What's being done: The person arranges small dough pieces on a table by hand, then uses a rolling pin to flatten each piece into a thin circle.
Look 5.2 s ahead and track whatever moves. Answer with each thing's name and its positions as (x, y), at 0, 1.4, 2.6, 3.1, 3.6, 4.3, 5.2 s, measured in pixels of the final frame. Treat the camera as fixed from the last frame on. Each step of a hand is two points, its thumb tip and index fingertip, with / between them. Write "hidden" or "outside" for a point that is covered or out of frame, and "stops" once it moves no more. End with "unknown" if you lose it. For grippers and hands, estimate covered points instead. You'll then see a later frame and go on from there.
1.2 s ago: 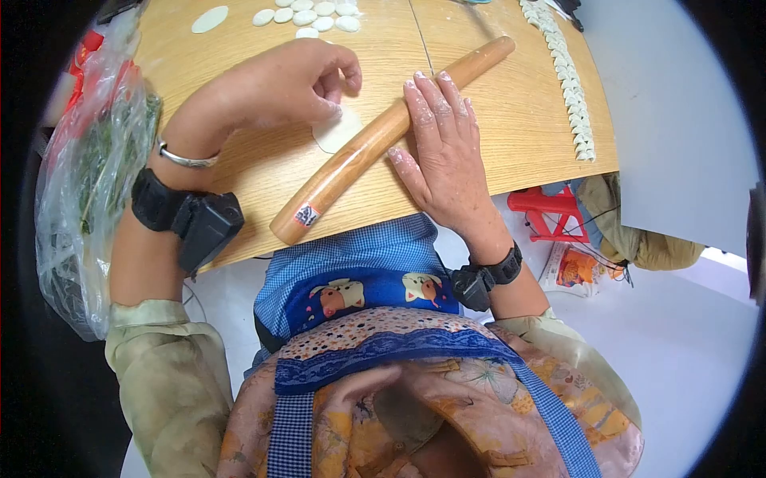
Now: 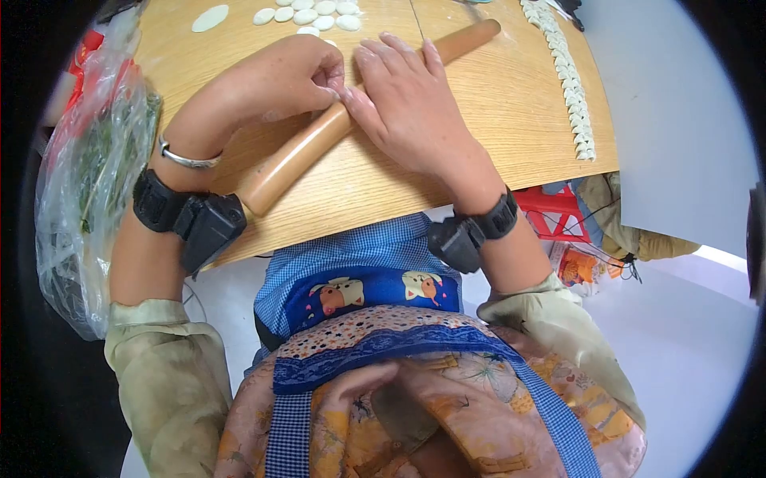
wooden rolling pin: (363, 105) (427, 116) (432, 116) (419, 123) (420, 122) (422, 120) (404, 129)
thin round dough wrapper: hidden (291, 25) (207, 21) stops
small white dough piece: (308, 32) hidden (277, 42) (346, 114) (346, 114) hidden (365, 121)
left hand: (328, 98)/(325, 93) (291, 7)/outside (275, 50)/(266, 37) (362, 65)/(361, 60) (374, 76)/(373, 65) (374, 82)/(370, 74) (362, 118)/(361, 113)
right hand: (341, 95)/(362, 49) (406, 156)/(422, 98) (412, 155)/(424, 101) (407, 151)/(418, 101) unknown

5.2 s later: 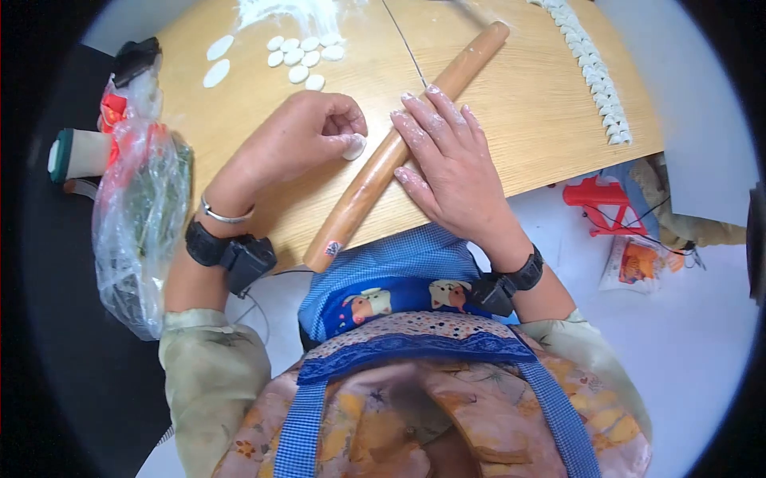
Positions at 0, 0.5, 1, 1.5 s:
wooden rolling pin: (393, 147) (386, 154) (361, 147) (370, 152)
small white dough piece: (354, 147) (346, 162) (333, 150) (338, 156)
left hand: (356, 144)/(356, 138) (350, 152)/(351, 147) (346, 122)/(355, 127) (345, 144)/(344, 134)

